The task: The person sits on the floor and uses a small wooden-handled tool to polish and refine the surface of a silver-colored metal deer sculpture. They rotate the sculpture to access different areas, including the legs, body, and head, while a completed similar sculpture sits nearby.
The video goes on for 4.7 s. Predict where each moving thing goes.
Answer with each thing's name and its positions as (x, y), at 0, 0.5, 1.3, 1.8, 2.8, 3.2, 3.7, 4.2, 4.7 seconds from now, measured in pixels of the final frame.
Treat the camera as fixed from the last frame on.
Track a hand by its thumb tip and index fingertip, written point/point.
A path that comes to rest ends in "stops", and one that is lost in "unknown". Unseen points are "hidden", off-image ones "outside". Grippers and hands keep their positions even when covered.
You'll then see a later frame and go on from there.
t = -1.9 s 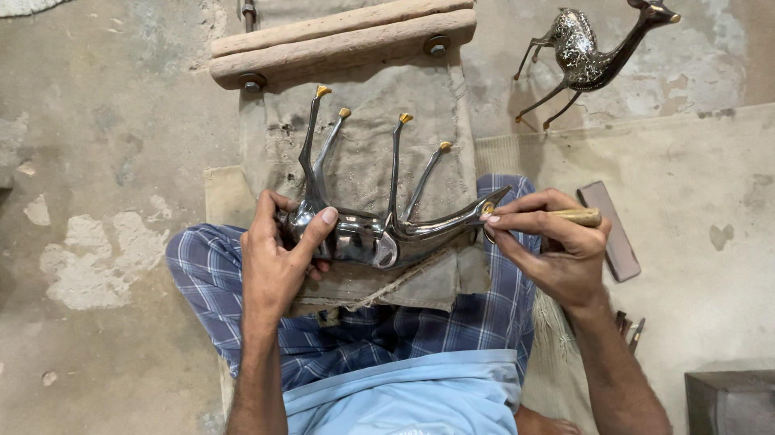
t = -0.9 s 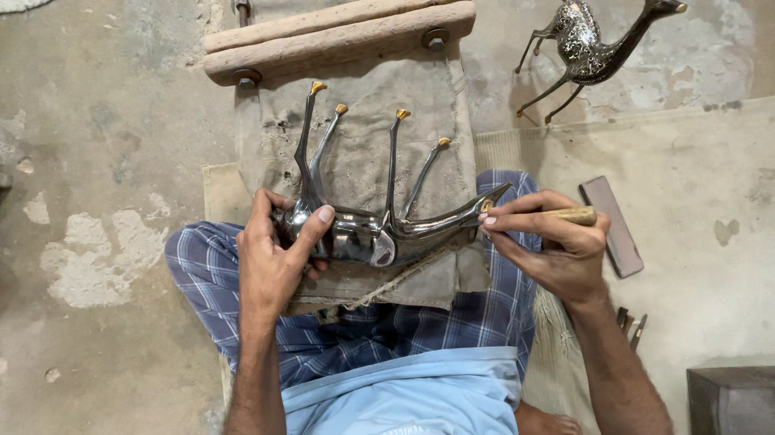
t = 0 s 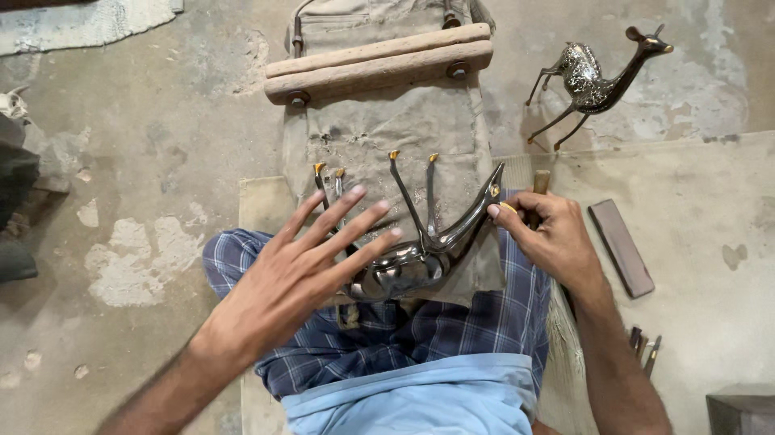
smooth dark silver deer sculpture: (412, 268) (418, 266) (424, 268) stops
wooden-handled engraving tool: (538, 203) (528, 162) (489, 170) (461, 159) (461, 154) (468, 161) (486, 186) (498, 214) (504, 230)
left hand: (343, 294)/(391, 231) (348, 299)/(390, 225) (383, 328)/(385, 247) (385, 327)/(392, 244) (386, 324)/(395, 244) stops
right hand: (495, 209)/(500, 217) (477, 175)/(480, 180) (461, 182)/(456, 167) (432, 179)/(426, 168) (425, 175)/(423, 167) (435, 185)/(431, 178) (453, 209)/(448, 201) (462, 232)/(461, 222) (467, 241)/(466, 233)

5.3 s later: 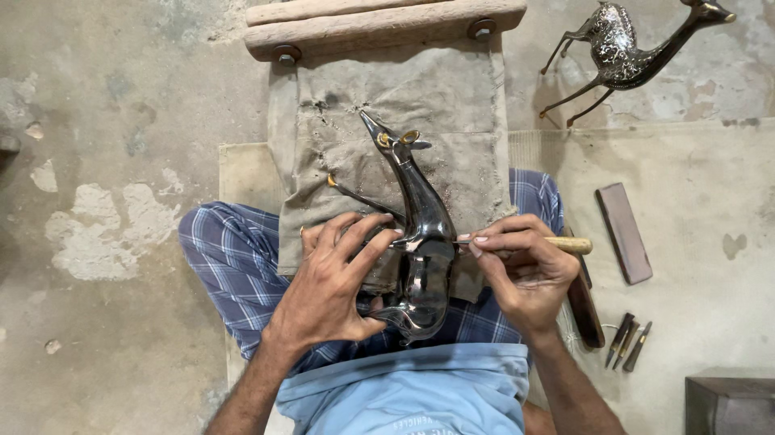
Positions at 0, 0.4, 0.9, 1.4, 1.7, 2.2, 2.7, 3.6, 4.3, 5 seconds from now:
wooden-handled engraving tool: (526, 244) (525, 255) (524, 264) (532, 246) (509, 166) (475, 136) (472, 134) (489, 152) (508, 192) (516, 214)
right hand: (479, 249)/(482, 246) (477, 254)/(482, 251) (474, 263)/(477, 259) (485, 251)/(489, 250) (468, 182)/(465, 173) (431, 157)/(432, 147) (433, 158)/(431, 148) (447, 182)/(447, 172) (467, 214)/(465, 203) (475, 229)/(478, 223)

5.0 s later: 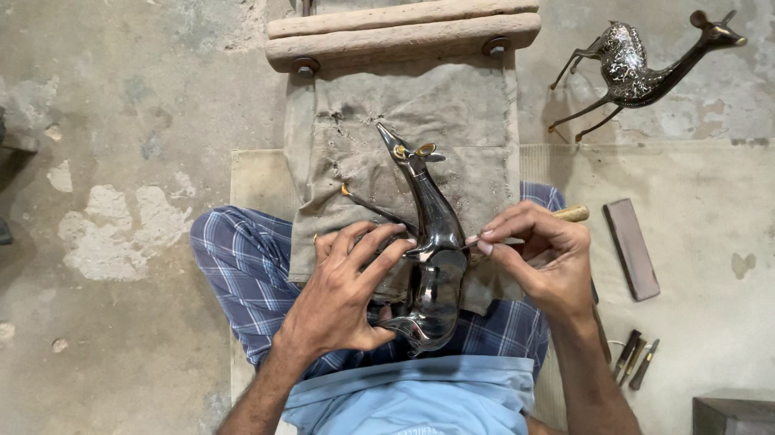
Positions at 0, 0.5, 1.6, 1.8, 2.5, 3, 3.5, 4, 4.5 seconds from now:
smooth dark silver deer sculpture: (438, 268) (438, 267) (438, 267) (439, 266) (439, 269) (434, 272) (426, 283) (441, 170) (457, 179)
wooden-handled engraving tool: (527, 228) (529, 241) (530, 283) (530, 284) (532, 276) (605, 267) (665, 292) (688, 245) (655, 148)
left hand: (390, 327)/(405, 242) (389, 326)/(405, 241) (385, 325)/(405, 239) (386, 325)/(406, 239) (385, 325)/(405, 241) (383, 341)/(396, 249) (367, 397)/(384, 210) (477, 254)/(422, 132) (470, 263)/(428, 155)
right hand: (484, 241)/(488, 235) (488, 248)/(492, 243) (484, 271)/(490, 269) (484, 274)/(490, 271) (481, 280)/(484, 273) (563, 267)/(572, 269) (603, 293)/(614, 297) (607, 248)/(616, 243) (571, 171)/(570, 150)

